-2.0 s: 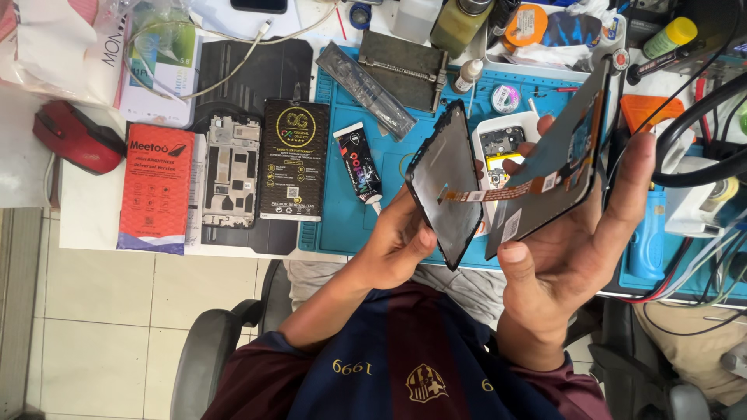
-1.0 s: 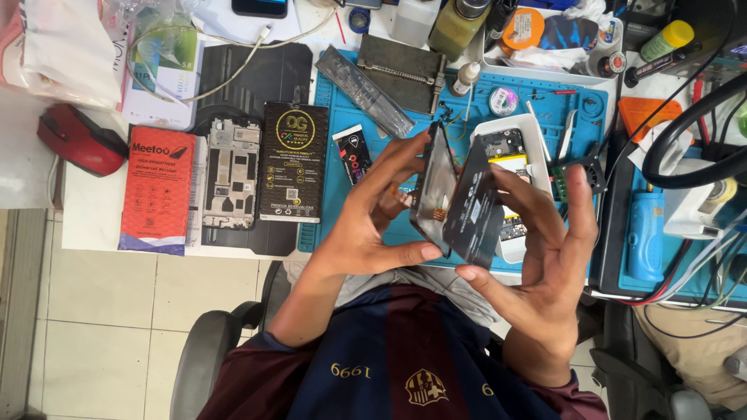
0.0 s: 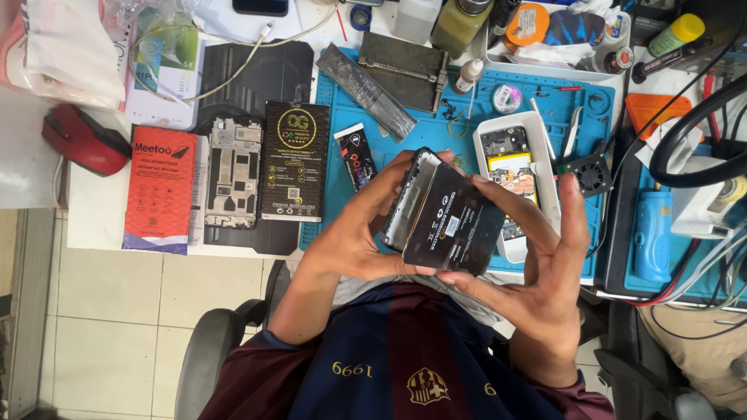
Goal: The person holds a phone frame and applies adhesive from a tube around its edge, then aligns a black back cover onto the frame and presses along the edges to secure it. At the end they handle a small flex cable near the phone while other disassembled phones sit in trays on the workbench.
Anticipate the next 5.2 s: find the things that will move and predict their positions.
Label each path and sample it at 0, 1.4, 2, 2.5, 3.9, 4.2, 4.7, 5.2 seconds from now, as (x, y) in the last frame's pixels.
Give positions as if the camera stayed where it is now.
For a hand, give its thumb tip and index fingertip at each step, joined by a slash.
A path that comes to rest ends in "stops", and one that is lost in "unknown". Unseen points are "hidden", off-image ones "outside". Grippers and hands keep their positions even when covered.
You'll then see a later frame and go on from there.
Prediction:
black phone display panel with printed film: (455, 222) (465, 247) (479, 243) (478, 240) (475, 252) (471, 252) stops
phone frame with black rim: (418, 204) (419, 226) (436, 205) (441, 201) (424, 230) (422, 235) (413, 237) (409, 241)
left hand: (428, 279)/(427, 166) (421, 298)/(426, 177) (402, 213)/(402, 174) (402, 197)/(393, 188) (404, 317)/(437, 166) (412, 318)/(437, 185) (413, 313)/(435, 186) (408, 319)/(436, 193)
right hand: (441, 281)/(567, 178) (463, 291)/(517, 222) (474, 273)/(537, 218) (476, 267)/(536, 219) (467, 292)/(530, 219) (464, 296)/(498, 232) (463, 299)/(488, 241) (465, 297)/(458, 246)

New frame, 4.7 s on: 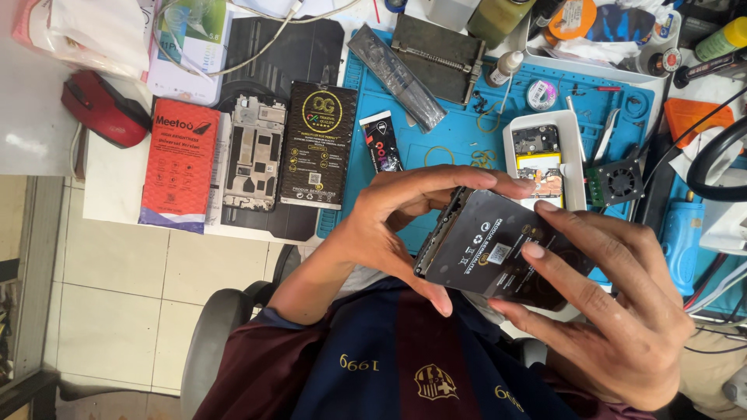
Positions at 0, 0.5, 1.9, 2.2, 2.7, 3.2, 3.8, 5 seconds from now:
phone frame with black rim: (451, 233) (447, 237) (442, 242) (443, 242) (446, 245) (445, 243) (445, 247) (446, 256)
left hand: (446, 312)/(483, 182) (441, 318)/(484, 190) (443, 323)/(483, 192) (448, 321)/(487, 188) (455, 323)/(498, 198) (456, 318)/(497, 199) (452, 322)/(496, 200) (447, 340)/(498, 206)
right hand: (496, 300)/(532, 244) (498, 298)/(500, 247) (495, 297)/(471, 246) stops

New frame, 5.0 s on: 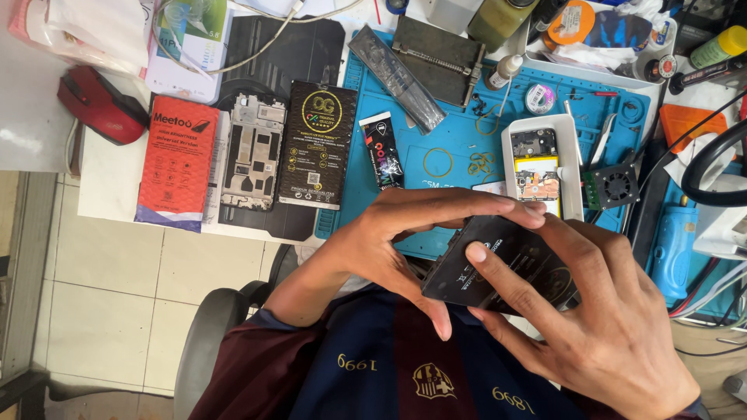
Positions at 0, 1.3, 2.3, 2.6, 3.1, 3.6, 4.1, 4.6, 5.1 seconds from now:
phone frame with black rim: (447, 257) (457, 275) hidden hidden hidden hidden hidden hidden hidden
left hand: (447, 340)/(500, 207) (419, 334)/(488, 217) (436, 330)/(491, 234) (435, 327)/(492, 232) (436, 330)/(488, 237) (435, 330)/(486, 239) (434, 331)/(487, 235) (428, 324)/(486, 234) (421, 315)/(480, 226)
right hand: (486, 302)/(473, 248) (492, 307)/(485, 265) (498, 307)/(477, 269) (498, 308)/(476, 266) (497, 308)/(475, 267) (498, 310)/(473, 269) (497, 309)/(476, 268) (494, 305)/(470, 261) (489, 311)/(465, 256)

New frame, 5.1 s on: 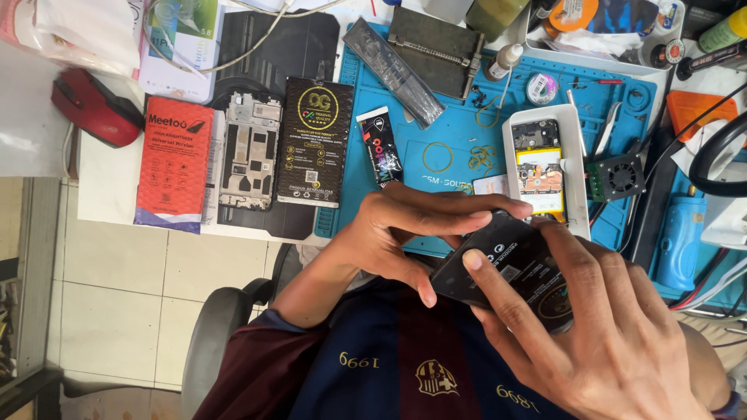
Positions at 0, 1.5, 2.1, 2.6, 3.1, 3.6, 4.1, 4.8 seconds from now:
black phone display panel with printed film: (511, 268) (504, 245) (505, 247) (504, 247) (504, 249) (503, 251) stops
left hand: (425, 311)/(485, 220) (425, 274)/(467, 192) (434, 280)/(467, 200) (436, 279)/(468, 197) (432, 282)/(472, 201) (429, 290)/(472, 203) (423, 292)/(467, 205) (430, 300)/(468, 208)
right hand: (495, 305)/(470, 251) (490, 290)/(463, 226) (490, 289)/(463, 228) (490, 282)/(462, 224) (493, 281)/(461, 227) (490, 283)/(460, 231) (485, 289)/(457, 237) (482, 290)/(460, 240)

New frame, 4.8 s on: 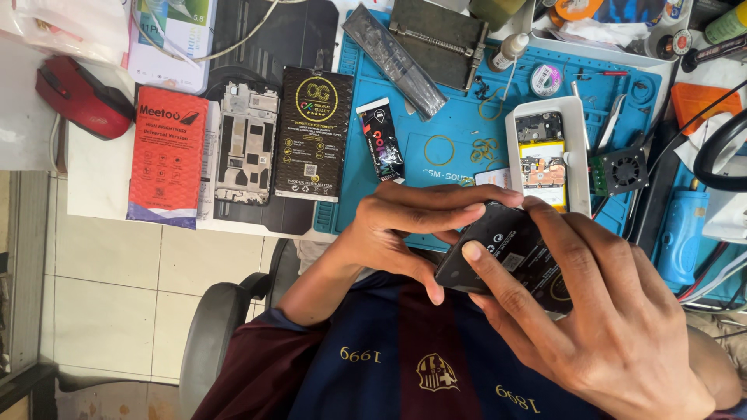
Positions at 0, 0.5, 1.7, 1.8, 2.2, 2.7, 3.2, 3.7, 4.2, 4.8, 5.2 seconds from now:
black phone display panel with printed film: (512, 259) (513, 259) (509, 259) (508, 257) (508, 254) (514, 244) (521, 236) (518, 238) (507, 236) (496, 235) (491, 238)
phone frame with black rim: hidden hidden hidden hidden hidden (491, 233) (505, 225) hidden hidden hidden hidden
left hand: (438, 303)/(480, 210) (451, 301)/(480, 211) (442, 305)/(481, 207) (442, 302)/(480, 206) (440, 300)/(479, 202) (448, 290)/(465, 202) (463, 244)/(456, 221) (458, 234)/(454, 215) (448, 226)/(444, 211) (450, 226)/(480, 159) (447, 226)/(481, 184)
right hand: (490, 292)/(470, 243) (490, 287)/(472, 242) (482, 286)/(470, 237) (482, 283)/(468, 237) (486, 281)/(471, 236) (485, 262)/(480, 223) (476, 255)/(494, 214) (474, 254)/(492, 216) (464, 253)/(481, 217) (464, 245)/(465, 215) (460, 251)/(461, 221)

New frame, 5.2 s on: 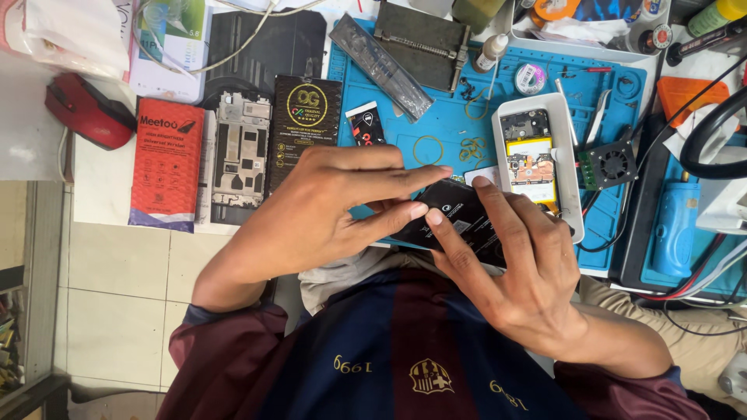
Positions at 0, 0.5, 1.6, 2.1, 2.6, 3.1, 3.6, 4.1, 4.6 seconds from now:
black phone display panel with printed film: (461, 225) (467, 225) (500, 222) (510, 206) (518, 205) (525, 195) (522, 199) (510, 182) (488, 264)
phone frame with black rim: hidden hidden (502, 208) (505, 198) (512, 202) (519, 193) (519, 196) (510, 182) (489, 257)
left hand: (416, 214)/(445, 171) (416, 203)/(441, 172) (418, 204)/(416, 196) (444, 229)/(425, 212) (444, 216)/(438, 207) (458, 231)/(434, 227) (439, 209)/(431, 209) (436, 168)/(435, 134) (497, 217)/(543, 221)
right hand: (438, 241)/(433, 210) (439, 242)/(432, 211) (473, 244)/(445, 219) (491, 248)/(478, 201) (490, 257)/(491, 196) (486, 248)/(507, 181) (480, 237)/(509, 184) (490, 216)/(501, 162) (454, 325)/(421, 274)

